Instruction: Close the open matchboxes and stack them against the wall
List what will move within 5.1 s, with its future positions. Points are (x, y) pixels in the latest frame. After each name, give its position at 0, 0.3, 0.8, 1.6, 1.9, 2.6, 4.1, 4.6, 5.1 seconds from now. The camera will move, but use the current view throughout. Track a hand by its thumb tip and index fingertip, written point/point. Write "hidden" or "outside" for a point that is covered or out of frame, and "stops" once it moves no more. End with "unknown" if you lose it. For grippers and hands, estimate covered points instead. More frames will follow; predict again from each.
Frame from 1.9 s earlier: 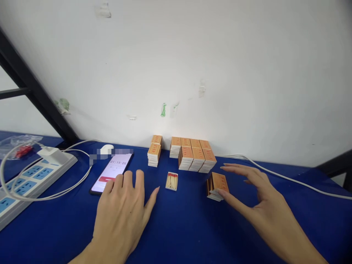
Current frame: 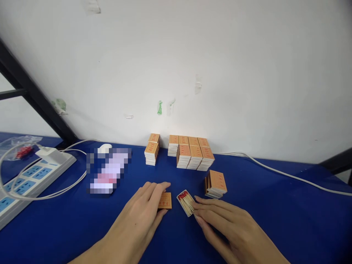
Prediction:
orange matchbox sleeve: (163, 201) (164, 202) (164, 204) (167, 206) (169, 207) (172, 208) (192, 253) (191, 252) (194, 245)
left hand: (161, 206)/(172, 187) (160, 209)/(173, 189) (162, 208)/(172, 190) (164, 209)/(175, 191) (167, 210)/(177, 190) (173, 213)/(178, 192) outside/(196, 213) outside/(197, 214) outside/(195, 210)
right hand: (204, 215)/(190, 213) (195, 213)/(190, 201) (195, 208)/(188, 196) (196, 214)/(186, 199) (196, 216)/(184, 204) (203, 222)/(188, 206) unknown

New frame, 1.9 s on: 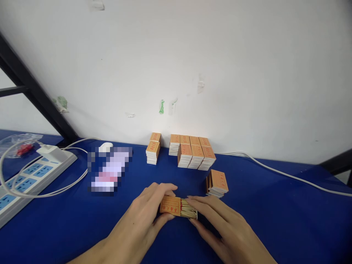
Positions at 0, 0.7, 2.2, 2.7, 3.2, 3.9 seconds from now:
orange matchbox sleeve: (171, 205) (174, 206) (195, 250) (195, 250) (197, 243) (222, 178)
left hand: (168, 208)/(179, 189) (175, 211)/(180, 191) outside/(198, 212) outside/(199, 212) outside/(197, 209) (191, 220)/(192, 205)
right hand: (198, 215)/(186, 203) (206, 220)/(190, 204) unknown

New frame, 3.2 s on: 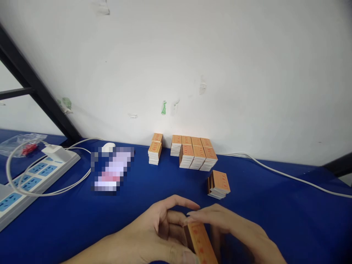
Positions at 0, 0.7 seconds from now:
orange matchbox sleeve: (200, 242) (224, 178)
left hand: outside/(199, 209) (194, 220)/(195, 205)
right hand: outside/(194, 211) (220, 186)/(219, 168)

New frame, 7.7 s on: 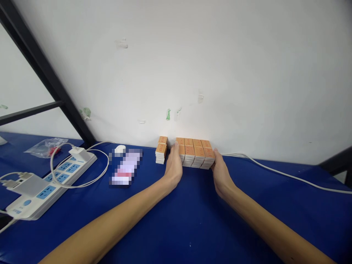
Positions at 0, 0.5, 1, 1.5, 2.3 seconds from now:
right hand: (205, 149)/(203, 147) (210, 148)/(203, 147) (221, 152)/(206, 151) (219, 152)/(204, 150) (216, 151)/(203, 149)

